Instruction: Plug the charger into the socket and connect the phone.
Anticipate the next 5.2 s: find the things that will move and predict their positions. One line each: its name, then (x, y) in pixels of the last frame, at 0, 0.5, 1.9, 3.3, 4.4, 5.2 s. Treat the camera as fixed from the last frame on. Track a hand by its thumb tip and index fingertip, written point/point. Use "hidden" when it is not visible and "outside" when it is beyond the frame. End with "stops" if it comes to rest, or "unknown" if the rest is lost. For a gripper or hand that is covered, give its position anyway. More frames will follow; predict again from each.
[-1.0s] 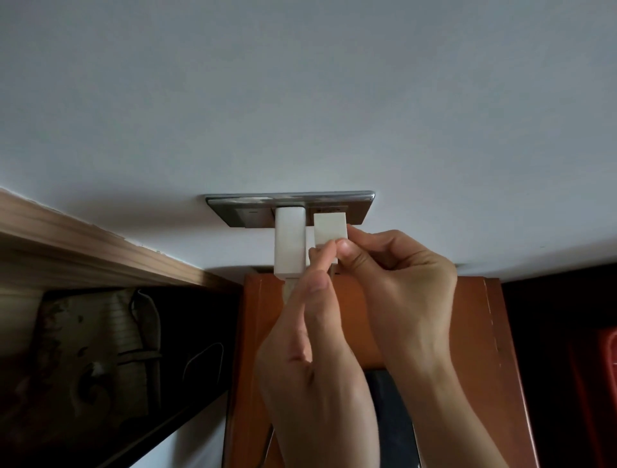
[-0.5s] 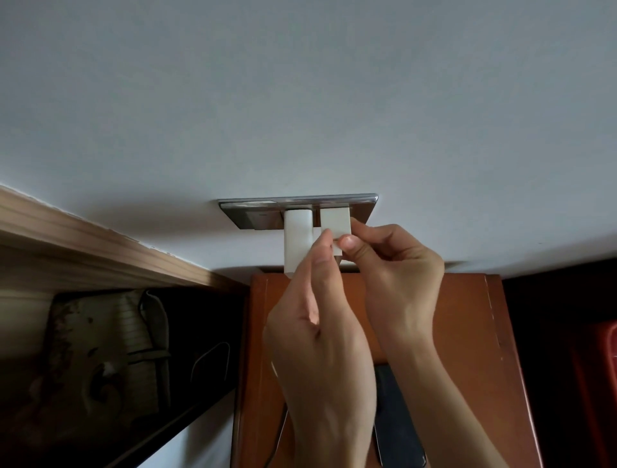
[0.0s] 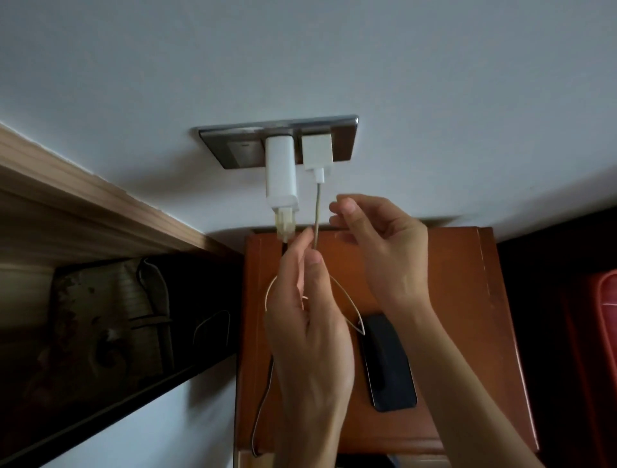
white charging cable: (316, 236) (316, 236) (316, 236) (315, 311) (353, 397) (336, 380)

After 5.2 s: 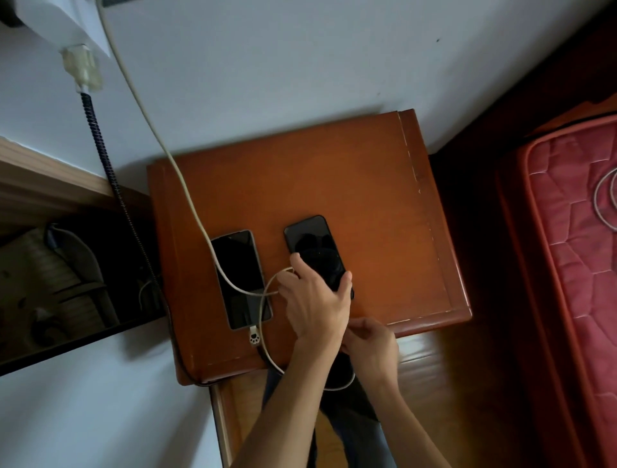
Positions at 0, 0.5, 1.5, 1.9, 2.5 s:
left hand: (350, 272)/(297, 254) (352, 259)/(293, 233) (353, 267)/(287, 239) (361, 279)/(289, 247) (351, 284)/(285, 244)
right hand: (340, 324)/(341, 327) (339, 314)/(339, 312) (337, 312)/(340, 312) (343, 320)/(356, 300) (340, 309)/(344, 318)

